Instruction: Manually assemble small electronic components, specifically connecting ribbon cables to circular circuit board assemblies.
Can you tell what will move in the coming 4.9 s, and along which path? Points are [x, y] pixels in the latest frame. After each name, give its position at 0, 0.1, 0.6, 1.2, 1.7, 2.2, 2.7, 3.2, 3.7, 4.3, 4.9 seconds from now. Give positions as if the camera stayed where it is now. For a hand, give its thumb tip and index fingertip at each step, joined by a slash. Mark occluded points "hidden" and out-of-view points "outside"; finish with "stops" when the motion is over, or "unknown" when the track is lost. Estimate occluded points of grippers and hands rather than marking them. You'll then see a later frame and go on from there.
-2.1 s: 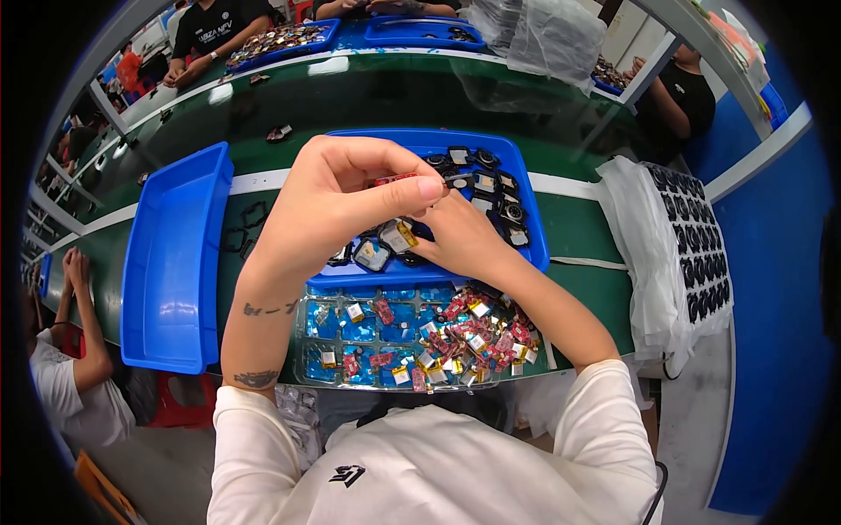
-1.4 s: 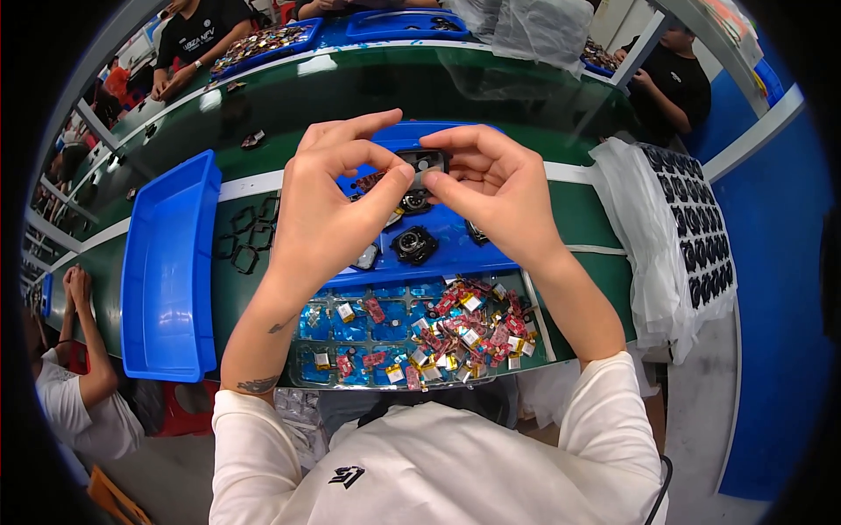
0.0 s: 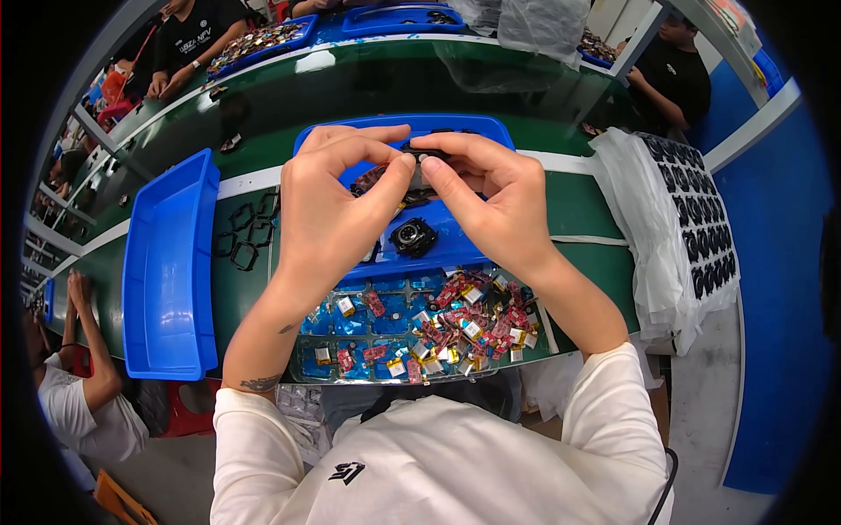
red circuit board with battery: [372, 177] [377, 176] [428, 151] [435, 146] [420, 190] [487, 86] [450, 92] [410, 102] stops
black watch case: [426, 160] [428, 163] [447, 149] [445, 145] [430, 176] [491, 98] hidden hidden hidden hidden hidden
watch case with red circuit board: [591, 130] [591, 130] [591, 130] [591, 130] [591, 130] [591, 130] [591, 130] [552, 101] [552, 108] [552, 124] [552, 124]
red circuit board with battery: hidden hidden hidden hidden hidden hidden hidden hidden hidden [393, 295] [413, 180]
left hand: [403, 164]/[398, 161] [410, 166]/[403, 160] [413, 167]/[406, 160] [422, 161]/[401, 160] [413, 158]/[408, 140] [409, 291]/[423, 271] [415, 281]/[427, 247] [418, 273]/[438, 235] [389, 219]/[400, 184] [384, 162]/[367, 151] [402, 184]/[407, 170]
right hand: [429, 165]/[420, 141] [432, 159]/[425, 137] [456, 137]/[453, 124] [443, 152]/[455, 134] [418, 194]/[416, 169] [488, 92]/[487, 90] [479, 113]/[482, 111] [536, 127]/[553, 110] [570, 128]/[591, 120] [387, 303]/[392, 290] [430, 189]/[428, 172]

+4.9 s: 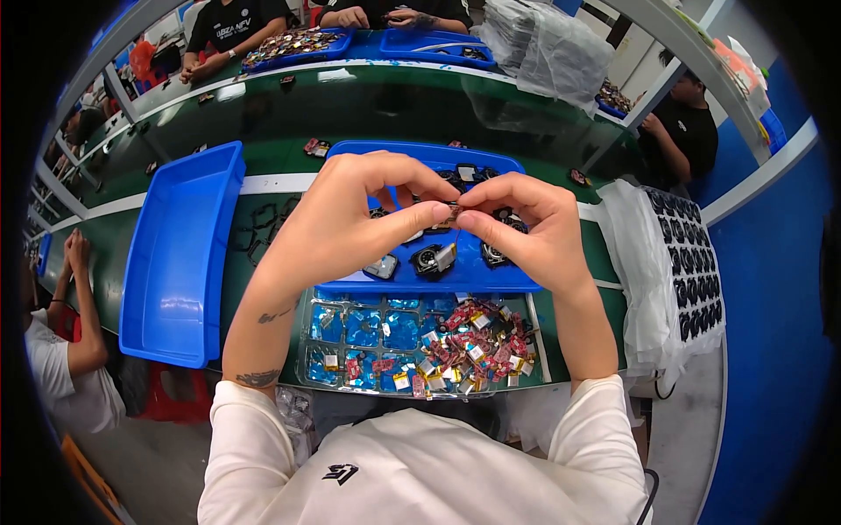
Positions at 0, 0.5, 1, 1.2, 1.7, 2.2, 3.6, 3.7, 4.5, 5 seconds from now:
red circuit board with battery: [449, 210] [459, 208] [474, 209] [464, 206] [445, 203] [429, 189] [428, 196] [428, 195] [466, 185] [483, 190]
black watch case: hidden hidden hidden hidden hidden hidden [466, 193] [466, 194] [477, 189] [497, 185]
left hand: [442, 213]/[446, 201] [448, 215]/[436, 200] [459, 228]/[459, 196] [457, 211]/[451, 205] [466, 213]/[462, 209] [451, 194]/[450, 191] [442, 193]/[441, 191] [443, 190]/[439, 190] [451, 195]/[448, 185] [461, 196]/[458, 197]
right hand: [462, 220]/[462, 205] [468, 224]/[465, 204] [491, 198]/[484, 185] [489, 196]/[487, 182] [506, 207]/[506, 186] [478, 198]/[471, 183] [463, 194]/[456, 173] [459, 198]/[451, 172] [482, 182]/[476, 164] [489, 184]/[493, 166]

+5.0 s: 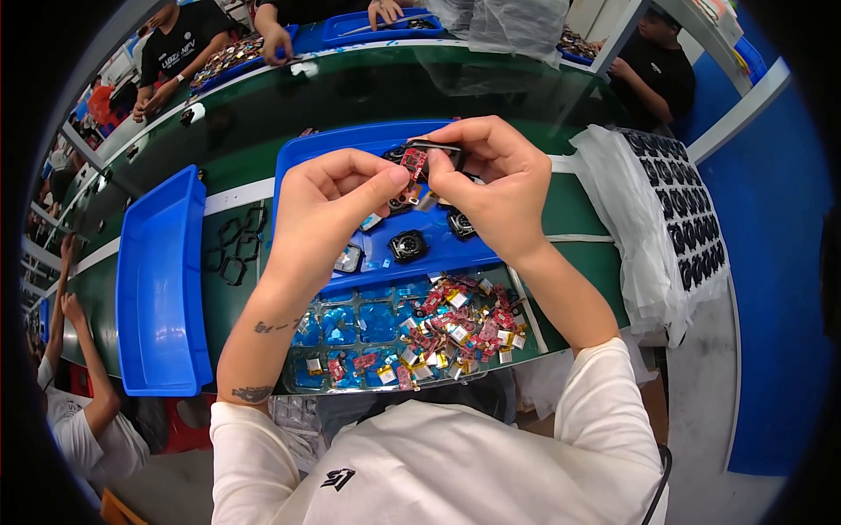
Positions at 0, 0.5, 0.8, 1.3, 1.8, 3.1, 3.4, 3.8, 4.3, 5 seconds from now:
red circuit board with battery: [414, 163] [410, 154] [417, 152] [555, 135] [518, 130] stops
black watch case: [434, 154] [428, 151] [420, 147] [555, 137] [515, 127] stops
red circuit board with battery: hidden hidden hidden hidden hidden [401, 187] [388, 197] [399, 204] [384, 193] [365, 190]
left hand: [402, 173]/[403, 175] [398, 167]/[399, 168] [396, 169]/[366, 155] [332, 124]/[338, 123] [335, 120]/[356, 138] [397, 200]/[402, 177] [397, 198]/[390, 191] [407, 210]/[403, 202] [407, 198]/[401, 188] [404, 196]/[402, 199]
right hand: [434, 154]/[435, 133] [418, 165]/[425, 140] [420, 157]/[420, 136] [554, 129]/[556, 131] [450, 275]/[432, 263] [417, 195]/[417, 172] [432, 171]/[441, 162] [422, 194]/[418, 177] [432, 156]/[435, 159] [430, 173]/[425, 191]

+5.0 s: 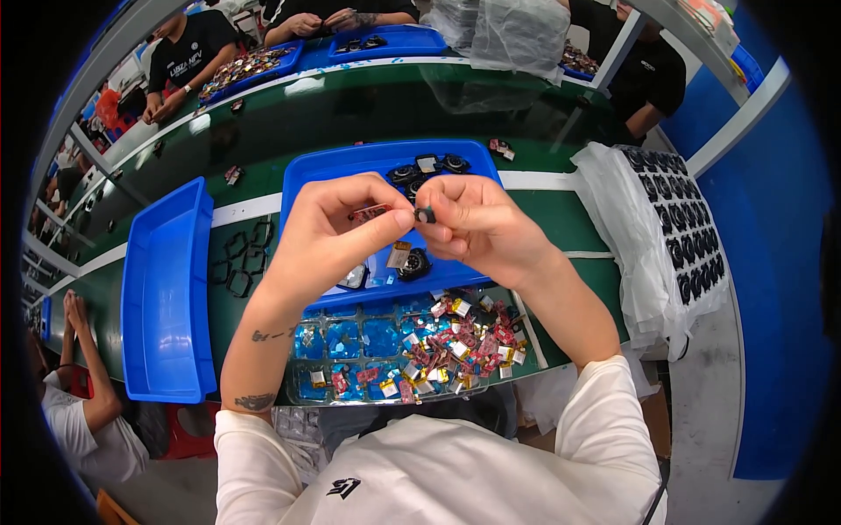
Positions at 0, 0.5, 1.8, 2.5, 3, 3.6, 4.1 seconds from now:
red circuit board with battery: [371, 210] [333, 201] [367, 219] [412, 188] [415, 190] [412, 193] [511, 126]
black watch case: [413, 265] [409, 264] [413, 217] [433, 191] [433, 186] [423, 190] [513, 120]
left hand: [408, 217]/[406, 218] [385, 201]/[384, 199] [397, 211]/[394, 207] [397, 196]/[395, 184] [410, 200]/[407, 192] [412, 196]/[387, 200] [389, 179]/[383, 183]
right hand: [434, 194]/[428, 211] [425, 274]/[415, 243] [408, 220]/[395, 198] [438, 179]/[434, 165] [432, 193]/[431, 180] [425, 191]/[429, 175] [513, 114]/[512, 110]

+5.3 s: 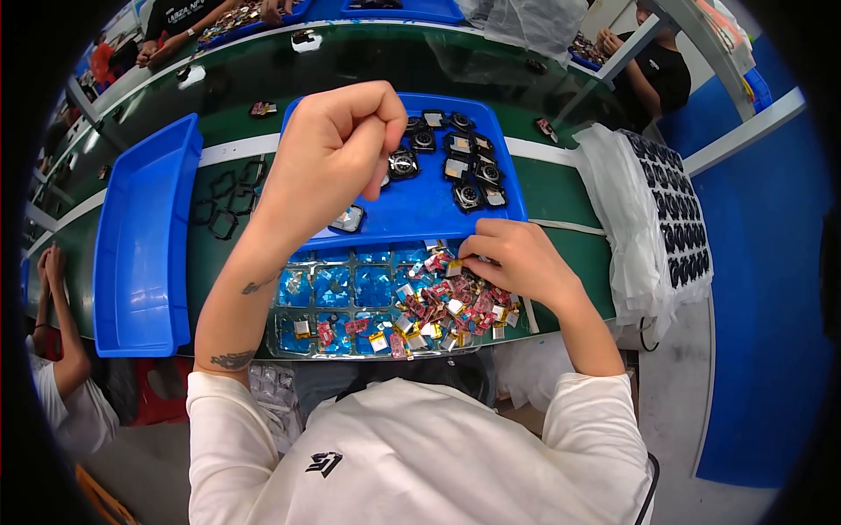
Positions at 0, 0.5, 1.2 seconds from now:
red circuit board with battery: [461, 268] [456, 131] [457, 124]
left hand: [372, 132]/[390, 151] [428, 145]/[421, 131] [425, 144]/[434, 126]
right hand: [479, 261]/[469, 254] [468, 121]/[467, 118] [470, 103]/[460, 81]

